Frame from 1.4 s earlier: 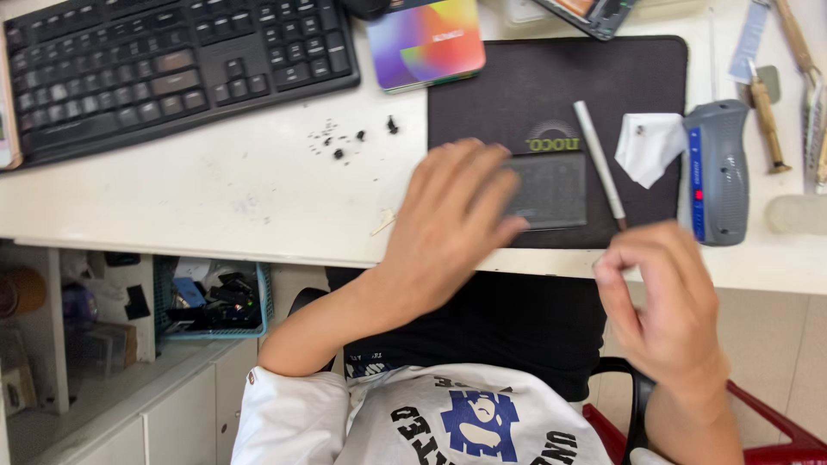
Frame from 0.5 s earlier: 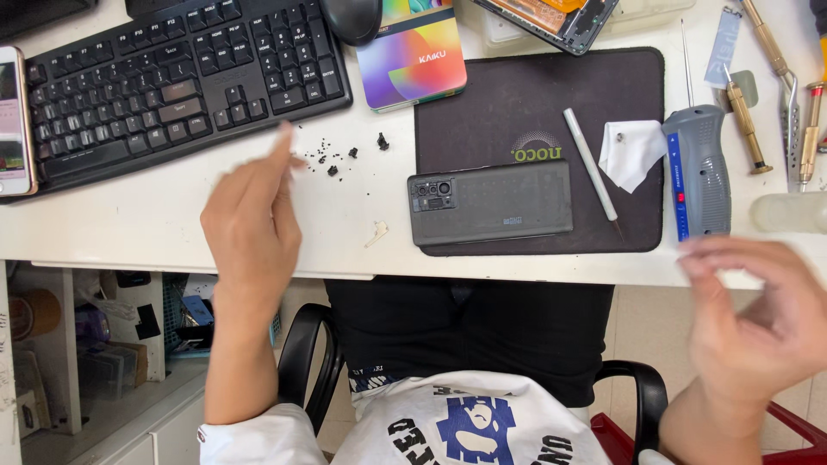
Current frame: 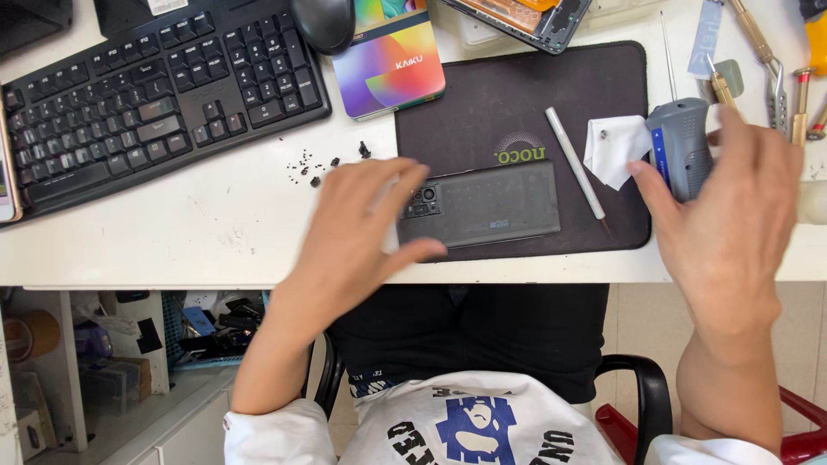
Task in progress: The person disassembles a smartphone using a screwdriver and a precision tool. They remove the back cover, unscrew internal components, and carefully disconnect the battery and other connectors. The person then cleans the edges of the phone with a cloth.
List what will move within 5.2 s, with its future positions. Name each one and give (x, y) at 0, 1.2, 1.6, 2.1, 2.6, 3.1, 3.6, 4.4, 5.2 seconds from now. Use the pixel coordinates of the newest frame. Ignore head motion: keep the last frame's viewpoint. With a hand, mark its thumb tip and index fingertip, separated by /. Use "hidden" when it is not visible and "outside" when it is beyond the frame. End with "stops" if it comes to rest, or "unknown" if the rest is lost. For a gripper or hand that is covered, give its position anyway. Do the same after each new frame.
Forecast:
dark phone back cover: (478, 207) (478, 179) (477, 179) (479, 180) (480, 180) (481, 179) (481, 183) (478, 184) (467, 193)
grey and blue rotary tool: (682, 161) (637, 316) (623, 318) (617, 319) (620, 318) (628, 311) (629, 291) (626, 280) (690, 292)
left hand: (433, 246)/(419, 174) (466, 233)/(462, 167) (465, 235)/(464, 169) (465, 234)/(464, 170) (466, 236)/(464, 170) (466, 236)/(463, 168) (464, 238)/(461, 161) (462, 238)/(460, 157) (471, 268)/(494, 181)
right hand: (648, 170)/(722, 128) (620, 334)/(648, 278) (606, 337)/(636, 279) (600, 338)/(627, 280) (601, 336)/(630, 280) (609, 331)/(639, 273) (612, 309)/(636, 255) (603, 295)/(634, 244) (687, 326)/(672, 250)

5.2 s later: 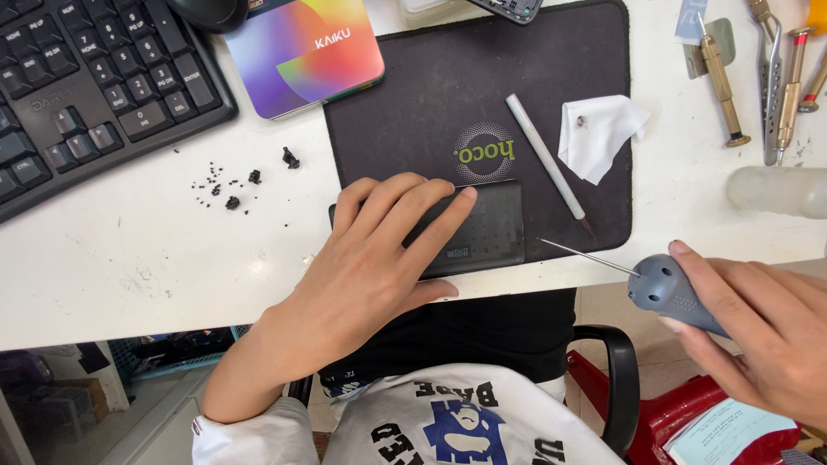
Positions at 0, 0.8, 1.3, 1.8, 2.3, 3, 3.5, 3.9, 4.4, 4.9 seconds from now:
dark phone back cover: (433, 231) (437, 235) (439, 235) (440, 236) (440, 235) (439, 235) (437, 235) (425, 217) (415, 241) (425, 229)
grey and blue rotary tool: (691, 300) (673, 282) (676, 273) (677, 258) (670, 257) (661, 251) (661, 255) (683, 273) (544, 275) (597, 303)
right hand: (683, 326)/(668, 246) (673, 312)/(648, 238) (677, 305)/(648, 230) (674, 290)/(654, 217) (668, 286)/(656, 214) (654, 281)/(644, 207) (656, 283)/(649, 209) (661, 289)/(673, 218) (529, 299)/(513, 244) (578, 324)/(574, 259)

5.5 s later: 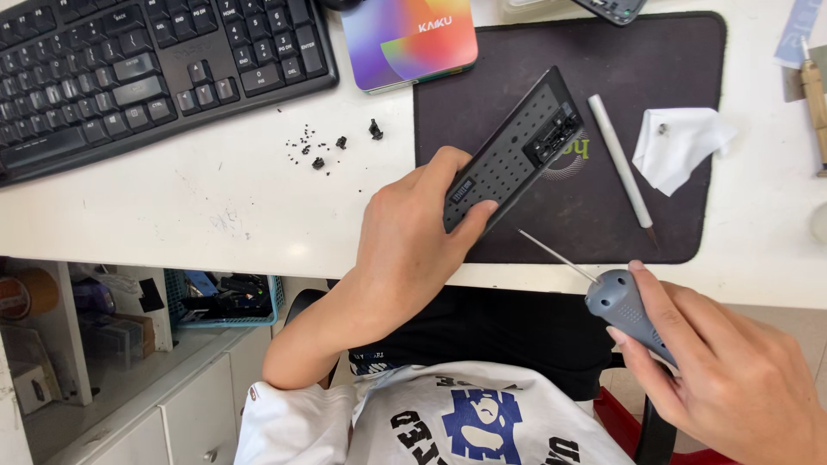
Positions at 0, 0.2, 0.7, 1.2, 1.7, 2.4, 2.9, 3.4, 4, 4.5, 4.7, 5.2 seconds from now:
grey and blue rotary tool: (638, 319) (628, 323) (617, 326) (618, 328) (617, 332) (610, 338) (603, 342) (600, 342) (601, 336) (614, 330) (626, 317) (629, 317)
right hand: (630, 343)/(643, 274) (620, 344)/(634, 275) (605, 349)/(616, 276) (602, 350)/(616, 276) (605, 353)/(616, 281) (601, 363)/(610, 290) (603, 370)/(600, 292) (599, 371)/(596, 294) (593, 361)/(601, 286) (603, 357)/(617, 286) (613, 340)/(630, 273) (613, 339)/(628, 268)

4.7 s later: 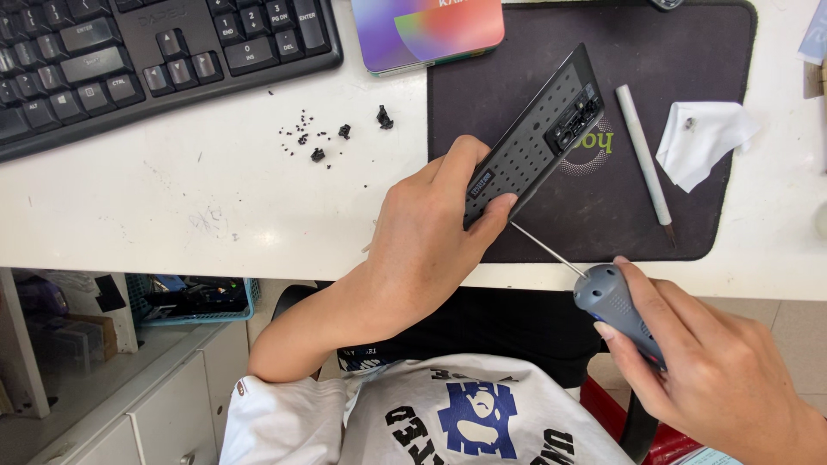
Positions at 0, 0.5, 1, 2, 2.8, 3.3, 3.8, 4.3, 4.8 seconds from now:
dark phone back cover: (523, 146) (525, 147) (525, 147) (524, 147) (523, 149) (523, 148) (521, 153) (596, 195) (596, 195)
grey and blue rotary tool: (624, 315) (627, 315) (632, 309) (626, 311) (640, 298) (638, 300) (644, 286) (666, 368) (693, 383)
left hand: (507, 196)/(484, 166) (509, 198)/(484, 172) (509, 197)/(484, 171) (506, 197)/(485, 173) (506, 199)/(483, 176) (506, 199)/(483, 176) (501, 203)/(478, 181) (579, 286)/(578, 223) (649, 304)/(663, 290)
right hand: (610, 338)/(629, 270) (611, 337)/(627, 265) (616, 333)/(632, 261) (612, 331)/(630, 260) (621, 318)/(645, 248) (620, 319)/(646, 250) (631, 306)/(656, 237) (665, 384)/(639, 318) (643, 366)/(746, 348)

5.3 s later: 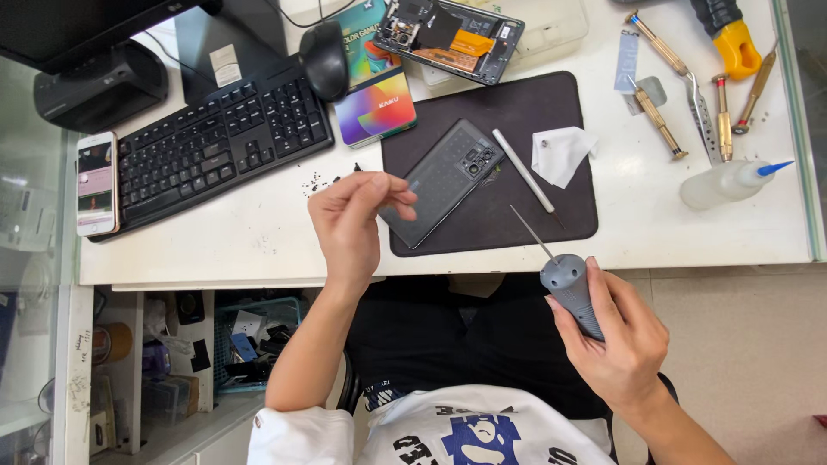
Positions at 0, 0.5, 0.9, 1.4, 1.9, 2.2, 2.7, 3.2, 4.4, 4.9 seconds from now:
dark phone back cover: (441, 183) (441, 183) (441, 183) (439, 176) (427, 187) (424, 184) (327, 168) (349, 213) (317, 196) (215, 131)
grey and blue rotary tool: (576, 297) (617, 275) (585, 271) (544, 229) (568, 251) (555, 279) (571, 268) (544, 241) (529, 237) (512, 200)
left hand: (383, 179)/(403, 179) (311, 186)/(305, 179) (430, 227)/(390, 156) (433, 226)/(412, 155) (418, 233)/(410, 167) (415, 231)/(406, 163) (301, 192)/(365, 160) (309, 209)/(388, 203) (301, 206)/(339, 183) (240, 142)/(177, 116)
right hand: (556, 299)/(590, 260) (591, 280)/(635, 235) (577, 273)/(583, 234) (542, 225)/(539, 199) (563, 263)/(580, 223) (551, 293)/(563, 249) (576, 269)/(576, 237) (547, 231)/(548, 209) (532, 227)/(532, 208) (503, 204)/(524, 166)

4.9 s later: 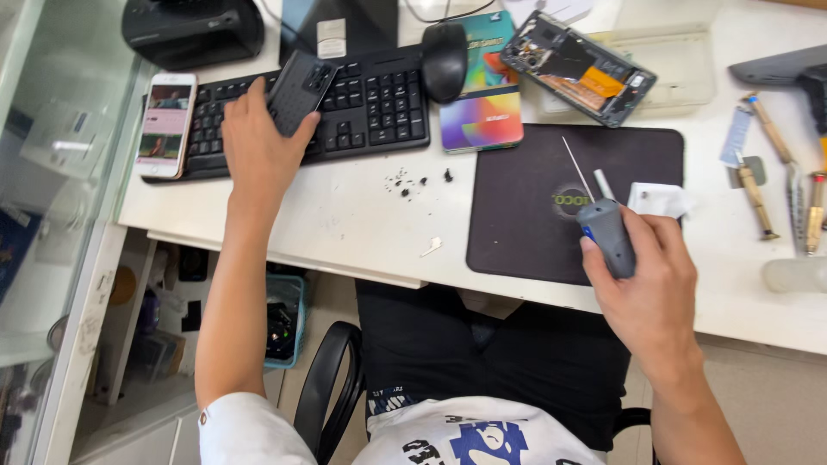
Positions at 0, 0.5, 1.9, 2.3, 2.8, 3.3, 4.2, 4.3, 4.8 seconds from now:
grey and blue rotary tool: (610, 239) (697, 220) (746, 154) (721, 104) (714, 113) stops
opened smartphone with orange flex cable: (578, 68) (566, 71) (573, 208) (591, 201) (591, 201) (582, 203) (554, 197) (559, 197) (561, 205)
clear squeeze bottle with blue nozzle: (797, 275) (797, 275) (797, 275) (797, 275) (797, 275) outside outside outside hidden
gold precision screwdriver: (755, 200) (755, 200) (755, 200) (755, 200) (755, 200) (755, 200) (731, 183) (743, 185) (788, 177)
left hand: (313, 120)/(256, 80) (480, 101)/(546, 35) (559, 222)/(605, 201) (533, 258)/(583, 220) (525, 294)/(558, 266) (563, 270)/(581, 238) (547, 278)/(590, 223) (547, 253)/(585, 196) (508, 188)/(595, 157)
right hand: (589, 240)/(621, 206) (672, 219)/(725, 198) (720, 156)/(786, 132) (696, 101)/(748, 81) outside outside (731, 210)/(746, 202) (746, 210)/(757, 206) (796, 214)/(805, 210)

